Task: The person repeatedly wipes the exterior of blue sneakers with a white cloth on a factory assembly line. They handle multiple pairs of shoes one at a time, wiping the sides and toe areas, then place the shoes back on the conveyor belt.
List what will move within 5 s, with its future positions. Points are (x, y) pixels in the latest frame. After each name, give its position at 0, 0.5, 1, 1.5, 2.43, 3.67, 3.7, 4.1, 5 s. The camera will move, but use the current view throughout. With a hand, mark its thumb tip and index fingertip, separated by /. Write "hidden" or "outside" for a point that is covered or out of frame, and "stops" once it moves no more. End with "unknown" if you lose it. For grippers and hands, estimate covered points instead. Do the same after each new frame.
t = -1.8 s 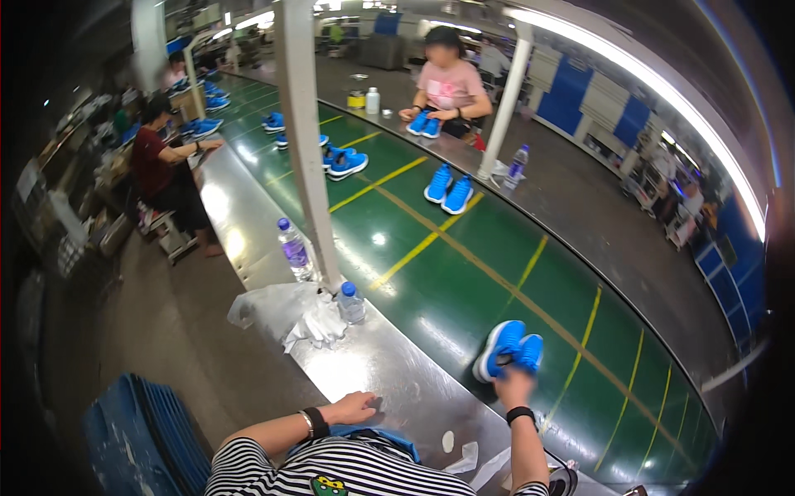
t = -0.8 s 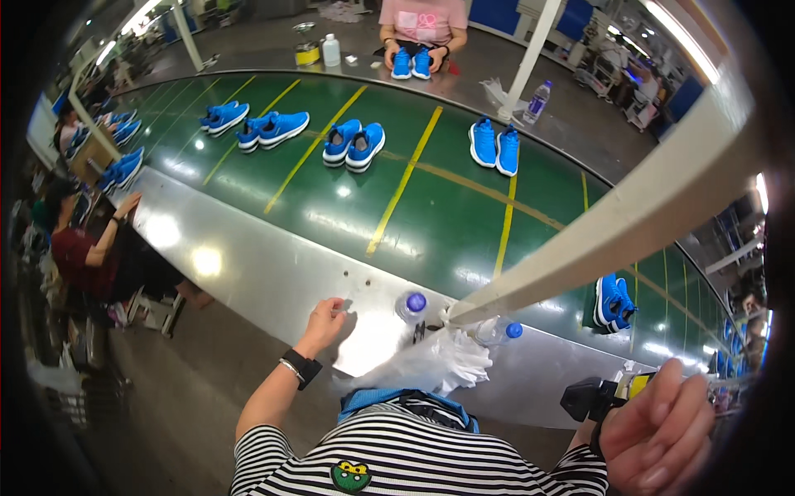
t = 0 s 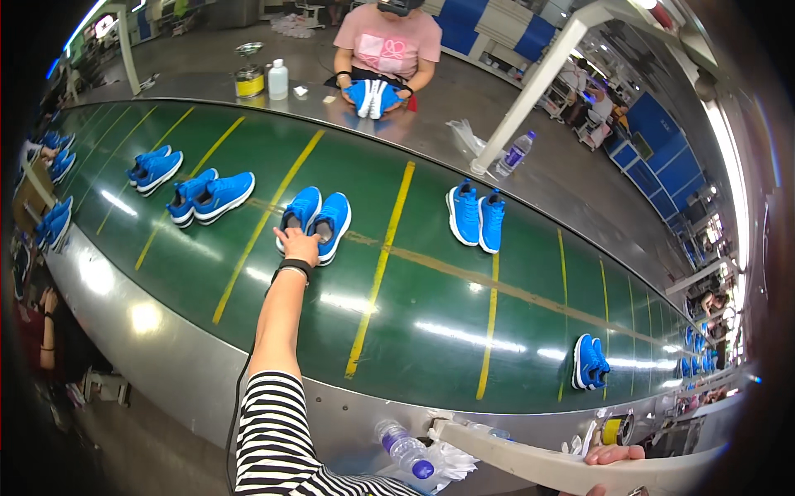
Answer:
blue sneaker (left foot): (299, 213) (281, 342) outside (539, 440) (518, 447) (554, 446) stops
blue sneaker (right foot): (330, 227) (365, 406) outside (596, 449) (581, 449) (595, 447) (596, 448) (628, 445) (626, 446)
left hand: (312, 261)/(310, 239) (288, 368)/(284, 343) outside (523, 476)/(532, 465) (502, 462)/(503, 456) (539, 469)/(547, 450) (547, 469)/(555, 450) (573, 467)/(560, 443) (571, 470)/(566, 447)
right hand: (601, 484)/(627, 444) (578, 469)/(613, 436) outside/(603, 467) (533, 462)/(542, 442) (543, 460)/(539, 455) (549, 456)/(545, 452) (550, 456)/(546, 451) (557, 454)/(557, 449) (557, 455)/(552, 450)

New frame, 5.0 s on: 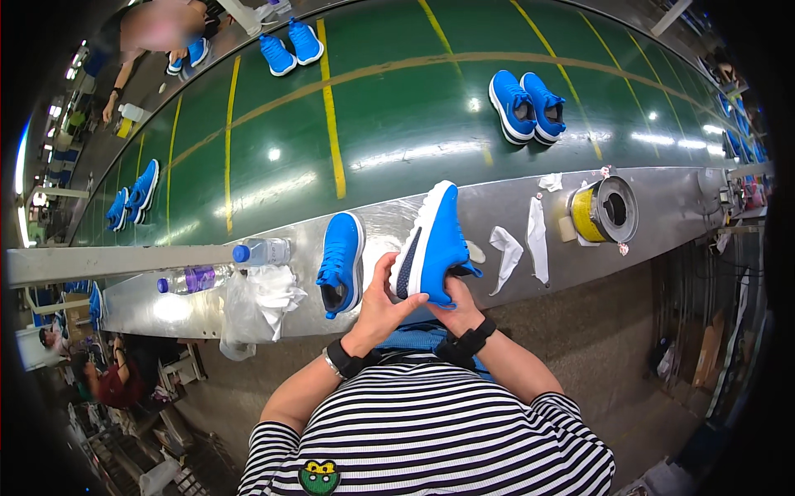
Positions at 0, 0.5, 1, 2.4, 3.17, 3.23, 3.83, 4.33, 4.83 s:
blue sneaker (left foot): (340, 263) (340, 263) (340, 263) (340, 271) (352, 261) (353, 265) (359, 276) (354, 291) (350, 296)
blue sneaker (right foot): (431, 246) (435, 248) (433, 257) (403, 261) (396, 245) (394, 248) (408, 256) (400, 248) (384, 253)
left hand: (427, 299)/(400, 254) (409, 294)/(402, 270) (398, 301)/(395, 286) (344, 296)/(329, 267) (359, 294)/(329, 264) (361, 290)/(335, 264) (338, 272)/(347, 264) (332, 288)/(339, 278) (323, 296)/(328, 284)
right hand: (435, 270)/(423, 262) (436, 272)/(425, 264) (434, 279)/(424, 271) (420, 276)/(419, 242) (414, 282)/(418, 238) (410, 281)/(415, 237) (427, 249)/(424, 236) (410, 241)/(415, 221) (384, 238)/(386, 239)

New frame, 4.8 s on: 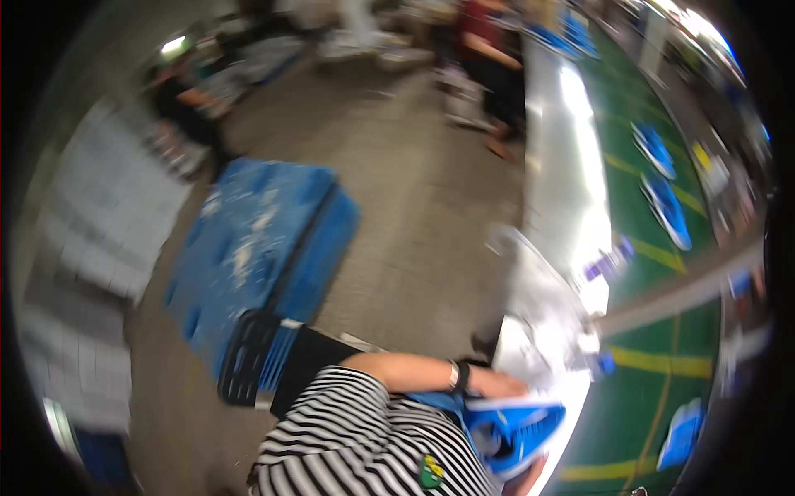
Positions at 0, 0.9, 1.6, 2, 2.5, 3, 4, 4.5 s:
blue sneaker (left foot): (512, 417) (524, 419) (540, 423) (551, 424) (542, 434) (537, 441) outside outside
blue sneaker (right foot): (524, 446) (515, 475) (522, 485) (539, 477) (530, 465) (545, 473) outside outside
left hand: (524, 396)/(525, 390) (551, 414)/(537, 416) (566, 408)/(550, 418) (565, 405)/(558, 421) (544, 424)/(528, 435) (528, 428)/(519, 429) (582, 218)/(587, 210) (634, 228)/(646, 223)
right hand: (537, 457)/(532, 449) outside/(520, 487) outside/(525, 494) outside/(539, 482) (505, 478)/(511, 477) (495, 454)/(507, 462) (642, 455)/(658, 459) (702, 263)/(715, 292)

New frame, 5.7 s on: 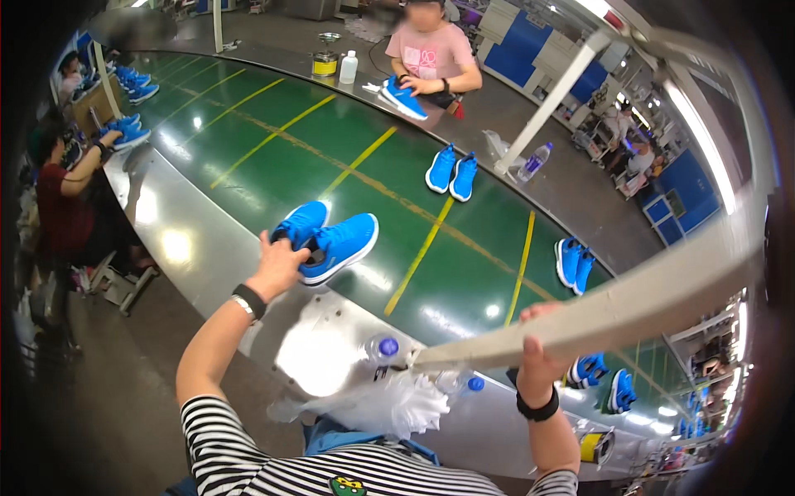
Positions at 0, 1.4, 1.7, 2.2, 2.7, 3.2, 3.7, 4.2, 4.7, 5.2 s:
blue sneaker (left foot): (301, 226) (497, 409) (510, 412) (511, 415) (508, 418) (501, 412) (506, 416) (504, 417) (516, 412) (497, 413)
blue sneaker (right foot): (339, 248) (510, 417) (517, 426) (528, 426) (524, 426) (522, 420) (521, 422) (517, 423) (526, 419) (516, 417)
left hand: (299, 276)/(305, 259) (469, 425)/(461, 401) (473, 429)/(485, 402) (479, 433)/(485, 399) (475, 429)/(482, 398) (473, 430)/(477, 412) (477, 430)/(480, 424) (476, 427)/(479, 422) (480, 432)/(489, 395) (476, 426)/(466, 401)
right hand: (521, 339)/(547, 307) (495, 432)/(513, 418) (505, 443)/(521, 425) (512, 443)/(535, 423) (517, 438)/(535, 420) (519, 435)/(523, 418) (519, 436)/(515, 425) (517, 435)/(512, 428) (515, 440)/(538, 420) (510, 437)/(528, 417)

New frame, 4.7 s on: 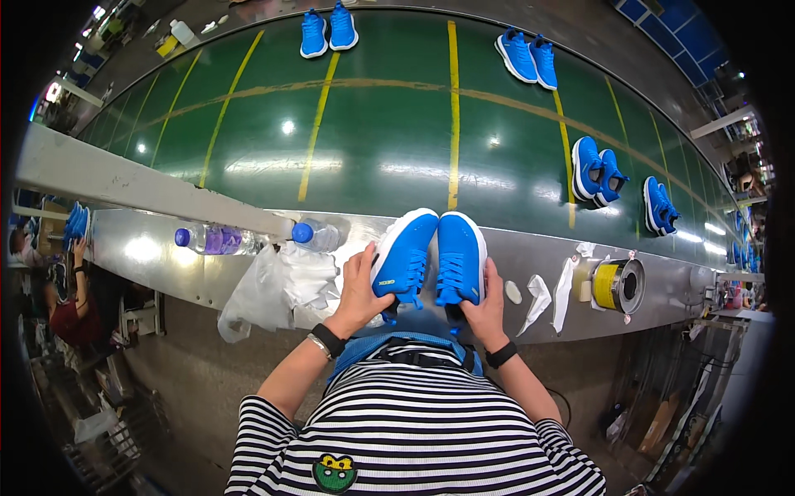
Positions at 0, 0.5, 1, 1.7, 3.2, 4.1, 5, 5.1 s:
blue sneaker (left foot): (402, 258) (400, 264) (402, 268) (389, 267) (381, 266) (387, 302) (380, 323) (380, 322)
small white cloth: (585, 249) (585, 249) (585, 249) (585, 249) (622, 292) (613, 278) (366, 294) (364, 295)
left hand: (392, 294)/(373, 242) (394, 286)/(379, 255) (392, 286)/(379, 256) (377, 287)/(364, 258) (370, 285)/(359, 261) (381, 309)/(377, 300) (380, 332)/(360, 302) (379, 332)/(360, 302)
right hand: (459, 296)/(489, 260) (451, 292)/(479, 256) (517, 286)/(527, 276) (557, 293)/(562, 285) (628, 300)/(628, 293) (621, 291)/(617, 278) (380, 281)/(383, 279) (377, 288)/(380, 286)

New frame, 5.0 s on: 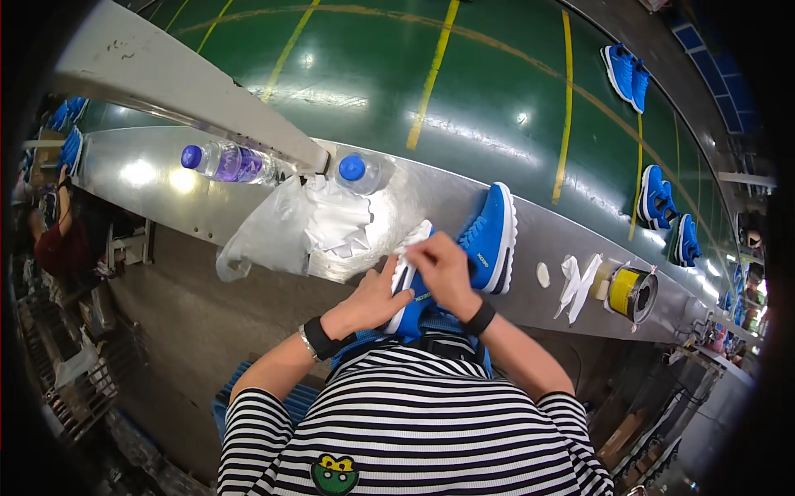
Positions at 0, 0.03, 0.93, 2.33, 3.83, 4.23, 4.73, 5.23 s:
blue sneaker (left foot): (410, 283) (410, 282) (408, 280) (405, 281) (397, 267) (402, 270) (379, 238) (382, 250)
small white cloth: (404, 249) (401, 250) (398, 250) (414, 249) (397, 276) (427, 207) (468, 195) (442, 238)
left hand: (409, 294)/(389, 255) (409, 294)/(389, 256) (408, 294)/(387, 257) (404, 298)/(386, 257) (377, 261)/(382, 254) (375, 259)/(380, 254) (353, 239)/(405, 238) (365, 249)/(410, 254)
right hand: (421, 238)/(423, 236) (417, 244)/(420, 243) (408, 252)/(413, 253) (419, 262)/(417, 255) (406, 280)/(407, 275) (429, 209)/(433, 211) (471, 204)/(473, 201) (446, 244)/(445, 239)

